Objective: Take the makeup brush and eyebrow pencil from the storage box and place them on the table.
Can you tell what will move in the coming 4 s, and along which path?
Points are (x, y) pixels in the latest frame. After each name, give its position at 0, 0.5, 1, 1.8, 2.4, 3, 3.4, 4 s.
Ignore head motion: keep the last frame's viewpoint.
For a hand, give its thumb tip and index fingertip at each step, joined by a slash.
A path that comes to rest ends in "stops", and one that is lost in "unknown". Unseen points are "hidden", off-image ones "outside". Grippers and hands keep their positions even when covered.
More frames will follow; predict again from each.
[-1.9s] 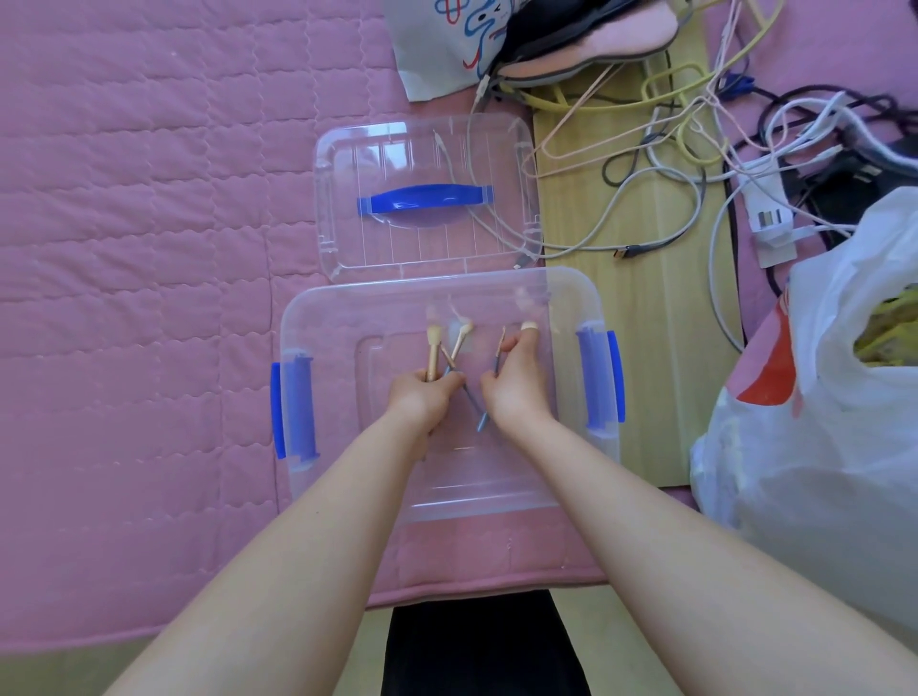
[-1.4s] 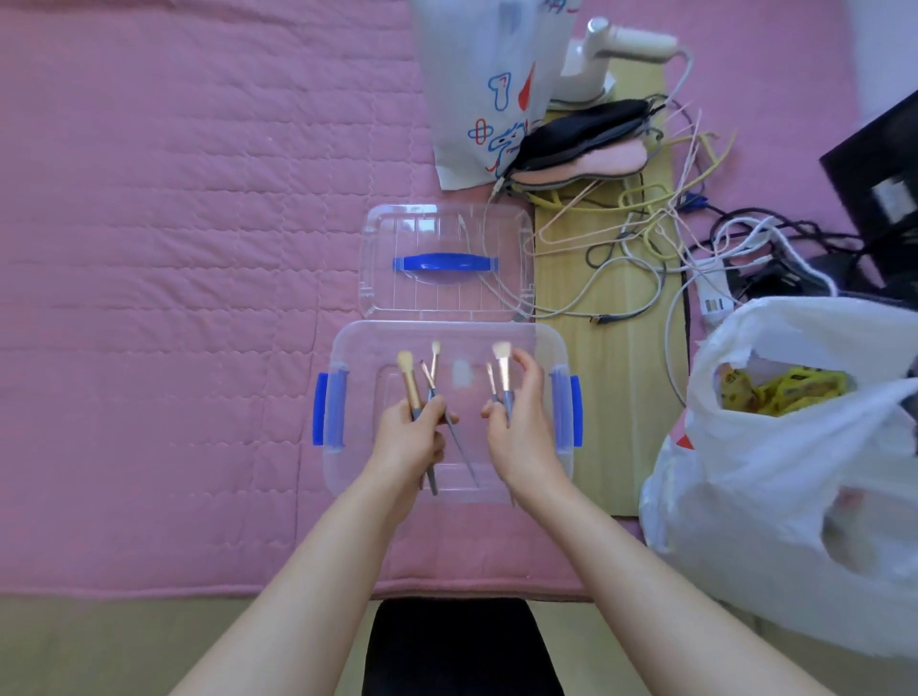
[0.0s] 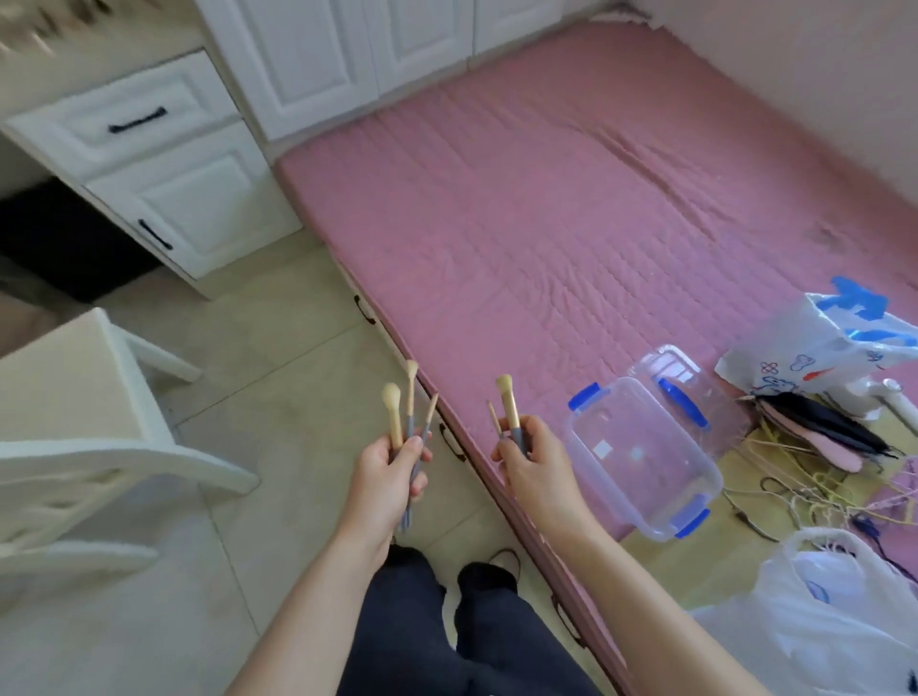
bunch of three makeup brushes: (407, 442) (168, 413) (74, 371) (77, 149) outside outside outside outside
makeup brush and thin brow brush pair: (514, 432) (279, 390) (182, 338) (152, 134) (73, 51) outside outside outside
left hand: (415, 439)/(427, 451) (178, 411)/(196, 401) (87, 369)/(105, 363) (88, 150)/(99, 143) (6, 52)/(19, 49) outside outside outside
right hand: (505, 439)/(497, 440) (271, 403)/(257, 401) (168, 347)/(155, 346) (144, 137)/(131, 133) (65, 55)/(54, 51) outside outside outside

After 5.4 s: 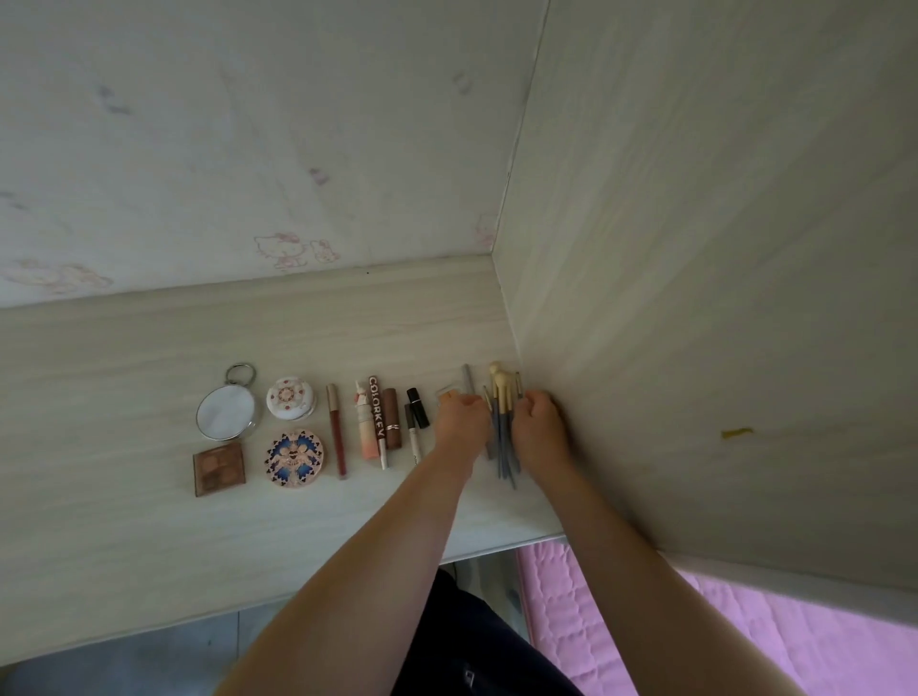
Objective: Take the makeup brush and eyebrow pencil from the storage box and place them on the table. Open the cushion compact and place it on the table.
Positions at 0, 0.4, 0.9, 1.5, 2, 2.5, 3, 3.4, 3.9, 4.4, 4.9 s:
silver cushion compact with ring: (227, 412) (227, 412) (227, 412) (227, 412) (227, 412) (221, 408) (113, 364) outside outside outside outside
left hand: (480, 413)/(491, 412) (410, 403)/(417, 388) (265, 437)/(277, 417) (193, 462)/(189, 445) (210, 454)/(206, 437) (200, 411)/(218, 406) (79, 368)/(106, 353) outside outside outside outside
right hand: (525, 400)/(519, 402) (465, 391)/(468, 371) (334, 415)/(337, 393) (237, 427)/(240, 396) (232, 422)/(243, 383) (249, 425)/(247, 382) (105, 376)/(149, 339) outside/(27, 363) outside outside outside

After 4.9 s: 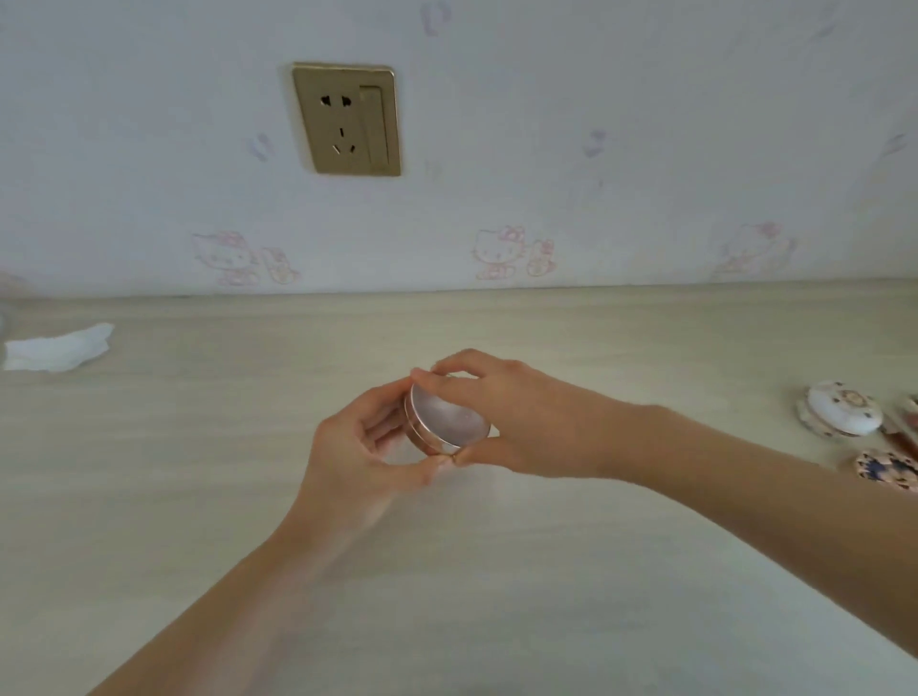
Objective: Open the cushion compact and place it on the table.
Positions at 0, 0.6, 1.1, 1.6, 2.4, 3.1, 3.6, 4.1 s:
silver cushion compact with ring: (446, 415) (415, 494) (407, 497) (417, 538) (425, 543) (419, 521) (413, 529) (415, 531)
left hand: (455, 473)/(427, 383) (420, 553)/(395, 459) (425, 563)/(397, 458) (442, 611)/(428, 460) (423, 587)/(401, 499) (412, 568)/(371, 468) (405, 570)/(398, 526) (407, 583)/(399, 530)
right hand: (449, 453)/(406, 363) (426, 524)/(374, 448) (424, 507)/(372, 462) (444, 557)/(405, 528) (454, 557)/(412, 510) (429, 456)/(397, 450) (426, 481)/(393, 471) (443, 544)/(462, 449)

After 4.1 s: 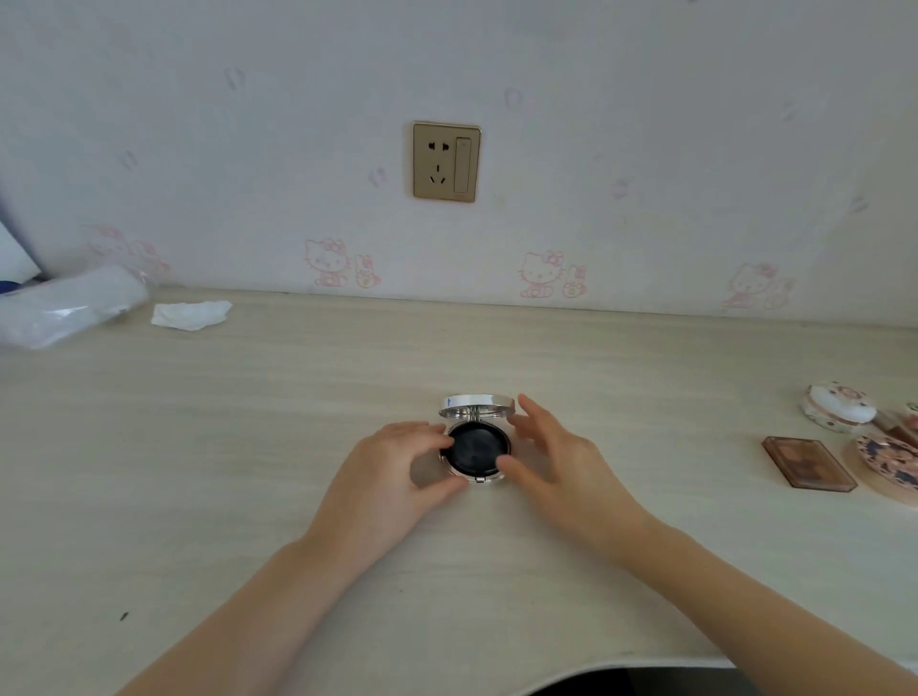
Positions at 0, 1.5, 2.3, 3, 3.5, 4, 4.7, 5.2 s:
silver cushion compact with ring: (476, 441) (451, 336) stops
rose-gold compact with blue pattern: (886, 466) (886, 466) (886, 466) (886, 466) (886, 466) (890, 466) (850, 399) (660, 390)
left hand: (468, 481)/(463, 440) (446, 355)/(439, 336) (434, 372)/(427, 334) (672, 426)/(677, 411) (845, 455)/(842, 426) outside/(874, 444) (871, 395)/(851, 380) (689, 386)/(664, 354)
right hand: (498, 457)/(514, 390) (458, 356)/(479, 309) (486, 370)/(506, 321) (782, 439)/(764, 396) outside (910, 496)/(903, 442) (894, 422)/(866, 396) (699, 404)/(671, 389)

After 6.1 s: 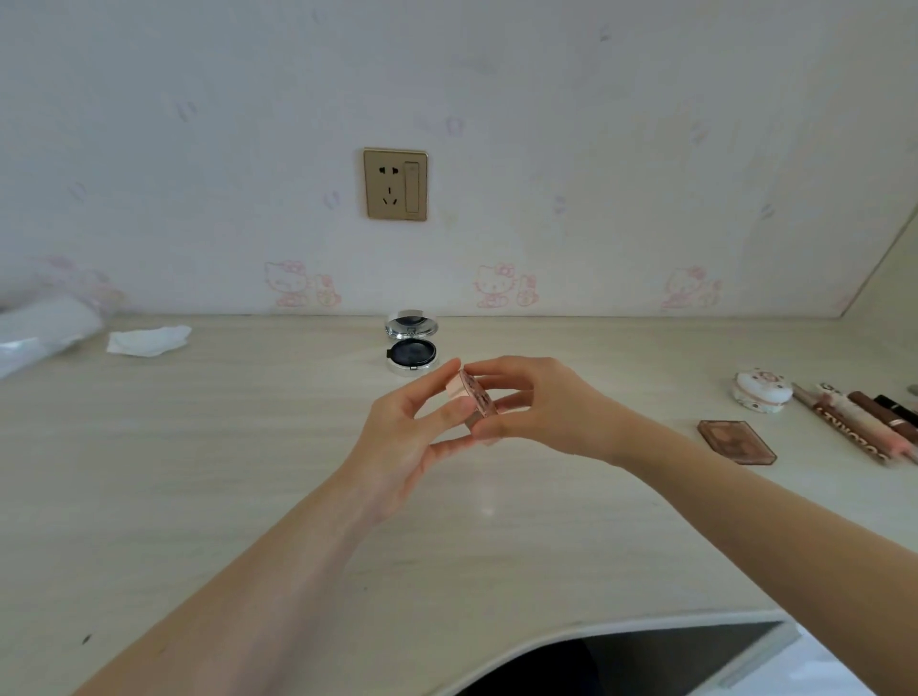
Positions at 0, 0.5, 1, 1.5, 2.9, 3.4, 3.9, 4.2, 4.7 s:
rose-gold compact with blue pattern: (472, 402) (474, 416) (468, 446) (466, 446) (466, 438) (472, 426) (480, 373) (474, 358) (470, 349)
left hand: (471, 404)/(465, 365) (469, 438)/(464, 387) (474, 472)/(473, 419) (465, 472)/(458, 458) (460, 473)/(449, 437) (465, 461)/(454, 428) (474, 412)/(466, 402) (465, 400)/(457, 386) (460, 387)/(449, 383)
right hand: (468, 433)/(454, 374) (477, 437)/(459, 390) (474, 437)/(449, 420) (481, 430)/(458, 420) (499, 437)/(505, 388) (476, 450)/(479, 415) (489, 394)/(484, 371) (484, 377)/(479, 357) (483, 365)/(476, 348)

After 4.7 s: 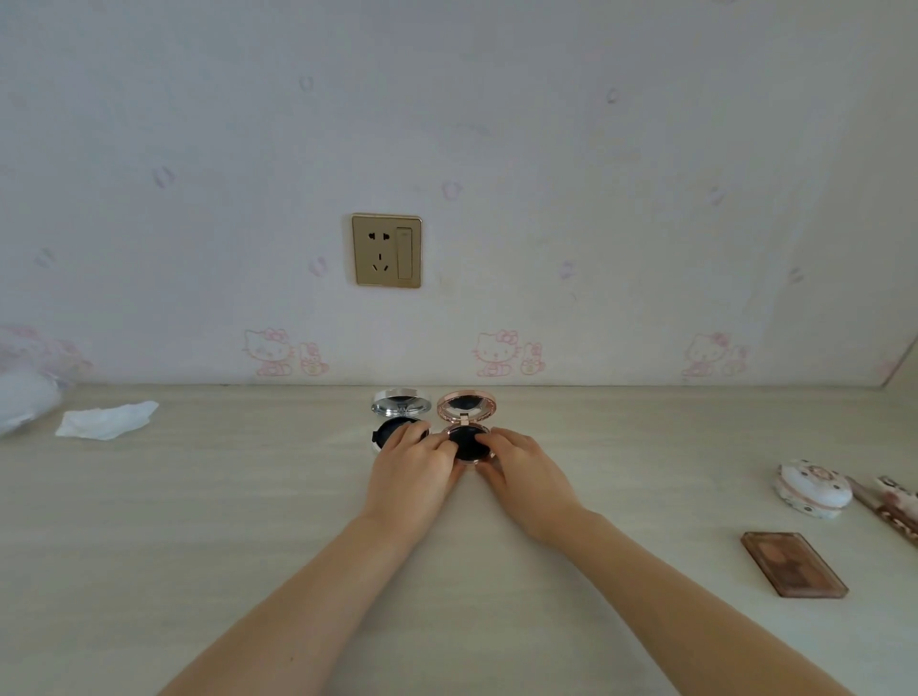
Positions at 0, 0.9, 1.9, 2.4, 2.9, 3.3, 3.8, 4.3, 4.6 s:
small white patterned compact: (813, 488) (813, 488) (813, 488) (815, 483) (807, 467) (722, 453) (561, 487) (466, 542) (463, 547)
left hand: (455, 477)/(443, 472) (511, 514)/(509, 492) (808, 500)/(770, 462) (816, 499)/(787, 471) (817, 488)/(785, 448) (726, 470)/(678, 428) (552, 492)/(547, 461) (470, 585)/(466, 518) (466, 587)/(470, 524)
right hand: (481, 454)/(473, 431) (571, 483)/(562, 444) (875, 508)/(844, 450) (834, 502)/(819, 458) (831, 481)/(815, 441) (744, 466)/(732, 425) (565, 506)/(577, 468) (464, 582)/(454, 504) (461, 578)/(454, 533)

